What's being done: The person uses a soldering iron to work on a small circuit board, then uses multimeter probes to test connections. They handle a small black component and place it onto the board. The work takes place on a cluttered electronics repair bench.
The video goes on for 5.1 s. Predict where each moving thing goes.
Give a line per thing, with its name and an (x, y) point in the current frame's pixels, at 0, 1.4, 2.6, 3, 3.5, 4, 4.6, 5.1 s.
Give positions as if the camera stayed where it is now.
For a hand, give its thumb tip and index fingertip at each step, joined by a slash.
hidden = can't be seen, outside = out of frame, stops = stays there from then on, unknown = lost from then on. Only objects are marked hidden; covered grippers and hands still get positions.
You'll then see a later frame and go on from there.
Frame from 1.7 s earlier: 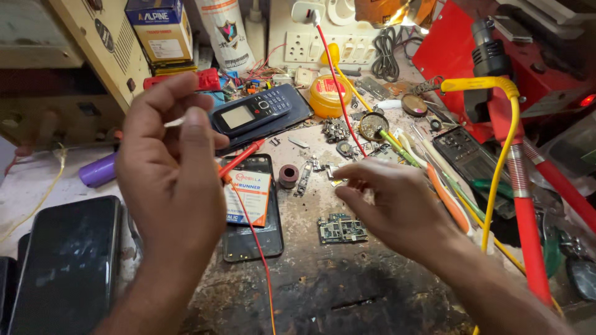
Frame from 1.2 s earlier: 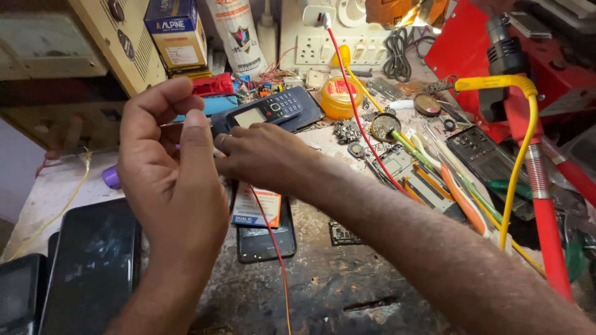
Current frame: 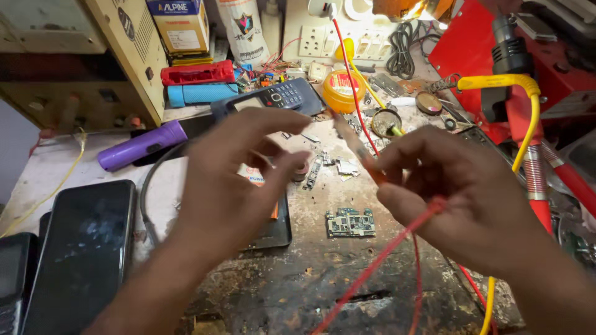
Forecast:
red test probe: (419, 194) (397, 283) (300, 212) (307, 216) (309, 220) stops
orange test probe with LED: (369, 163) (354, 302) (456, 280) (455, 260) (445, 256) (417, 251) (413, 253) (412, 253)
left hand: (309, 146)/(310, 112) (368, 266)/(394, 231) (331, 211)/(329, 222) (331, 215)/(326, 222) (332, 220)/(327, 226) stops
right hand: (373, 195)/(374, 172) (374, 271)/(368, 258) (415, 265)/(416, 252) (411, 258)/(412, 249) (402, 254)/(401, 244) (382, 257)/(372, 239) stops

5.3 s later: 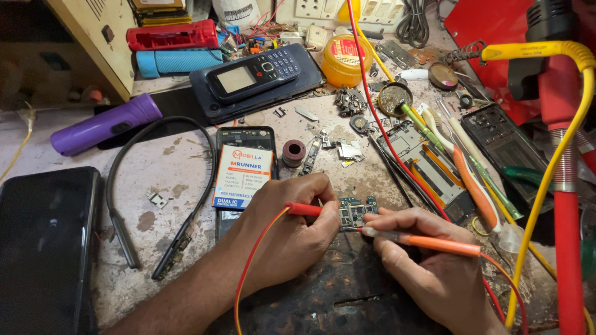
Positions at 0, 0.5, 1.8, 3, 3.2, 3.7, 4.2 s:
orange test probe with LED: (422, 241) (421, 241) (423, 241) (439, 242) stops
left hand: (335, 208)/(329, 213) (336, 209)/(330, 214) (336, 208)/(329, 212) (340, 219)/(333, 219) stops
right hand: (381, 245)/(375, 226) (381, 246)/(375, 225) (382, 244)/(376, 226) (395, 240)/(392, 227) stops

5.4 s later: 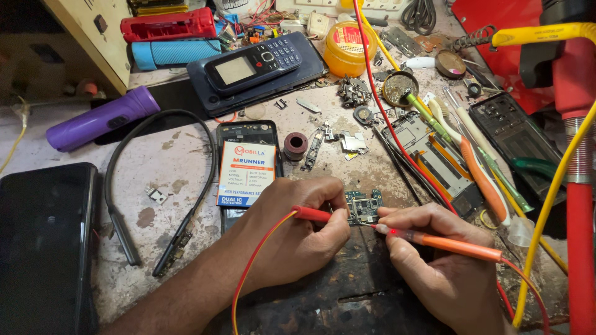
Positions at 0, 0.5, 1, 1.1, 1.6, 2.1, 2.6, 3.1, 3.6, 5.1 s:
orange test probe with LED: (438, 242) (440, 242) (441, 245) (441, 245) (448, 264) (442, 262) (440, 261) (443, 261) (442, 262) (448, 262)
right hand: (392, 239)/(388, 223) (394, 239)/(389, 223) (396, 243)/(389, 226) (398, 244)/(391, 227) (418, 256)/(413, 236) (415, 255)/(412, 245) (412, 255)/(408, 243) (416, 255)/(411, 243) stops

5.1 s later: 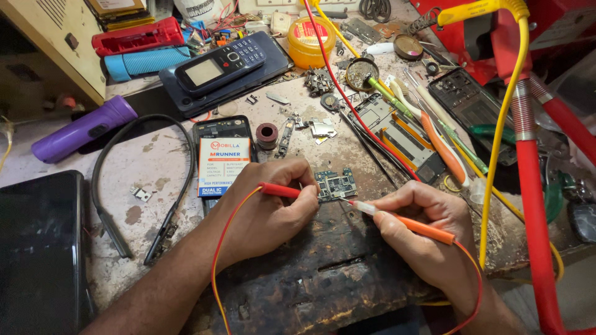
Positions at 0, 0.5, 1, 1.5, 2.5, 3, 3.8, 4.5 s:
red test probe: (282, 191) (281, 191) (282, 192) (283, 193) (283, 192) (282, 193) (283, 192) (266, 165)
orange test probe with LED: (405, 222) (405, 224) (405, 224) (405, 224) (403, 225) (401, 225) (399, 225) (411, 199)
left hand: (314, 193)/(306, 195) (313, 193)/(305, 196) (313, 194)/(305, 196) (313, 194)/(305, 196) (313, 194)/(305, 196) (313, 193)/(305, 195) (313, 194)/(305, 195) (292, 147)/(286, 129)
right hand: (377, 216)/(374, 211) (379, 216)/(375, 211) (377, 216)/(375, 211) (378, 217)/(375, 212) (375, 218)/(372, 212) (375, 219)/(371, 213) (373, 220)/(369, 212) (392, 200)/(391, 184)

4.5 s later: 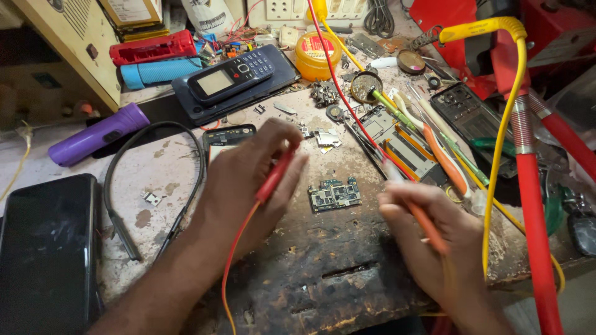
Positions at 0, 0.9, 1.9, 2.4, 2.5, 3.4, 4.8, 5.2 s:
red test probe: (277, 173) (255, 131) (187, 159) stops
orange test probe with LED: (416, 208) (263, 171) (173, 185) stops
small green circuit board: (334, 195) hidden (332, 195) (331, 199) (330, 198) (326, 201) (323, 198) (315, 194)
small metal shield piece: (328, 138) (328, 138) (328, 138) (325, 135) (324, 134) (326, 141) (360, 176) (357, 181)
left hand: (302, 156)/(296, 139) (279, 150)/(274, 103) (329, 231)/(309, 192) (327, 228)/(309, 184) (326, 227)/(310, 184) (321, 223)/(303, 193) (319, 222)/(306, 188) (314, 197)/(306, 187)
right hand: (397, 210)/(396, 194) (296, 167)/(285, 114) (342, 205)/(347, 172) (320, 149)/(323, 123) (318, 143)/(321, 119) (330, 143)/(334, 129) (359, 185)/(362, 173) (357, 185)/(359, 173)

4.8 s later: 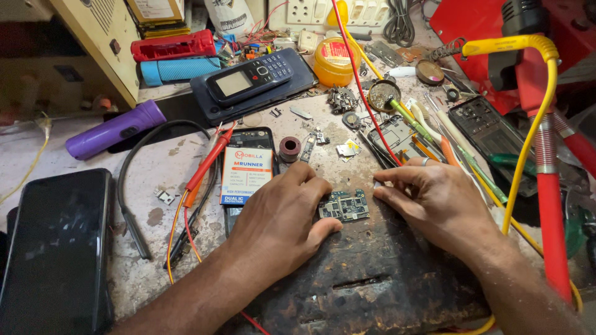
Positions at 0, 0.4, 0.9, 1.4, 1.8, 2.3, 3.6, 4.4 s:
small metal shield piece: (378, 184) (375, 189) (378, 185) (378, 190) (381, 189) (376, 190) (357, 192) (367, 195)
left hand: (337, 229)/(324, 194) (334, 204)/(327, 193) (333, 234)/(325, 213) (330, 236)/(324, 187) (335, 235)/(325, 191) (337, 231)/(327, 196) (342, 234)/(328, 193) (336, 230)/(329, 193)
right hand: (377, 194)/(380, 181) (375, 193)/(377, 182) (379, 193)/(380, 181) (376, 195)/(379, 186) (387, 188)/(384, 181) (378, 197)/(379, 189) (370, 194)/(361, 187) (375, 198)/(369, 187)

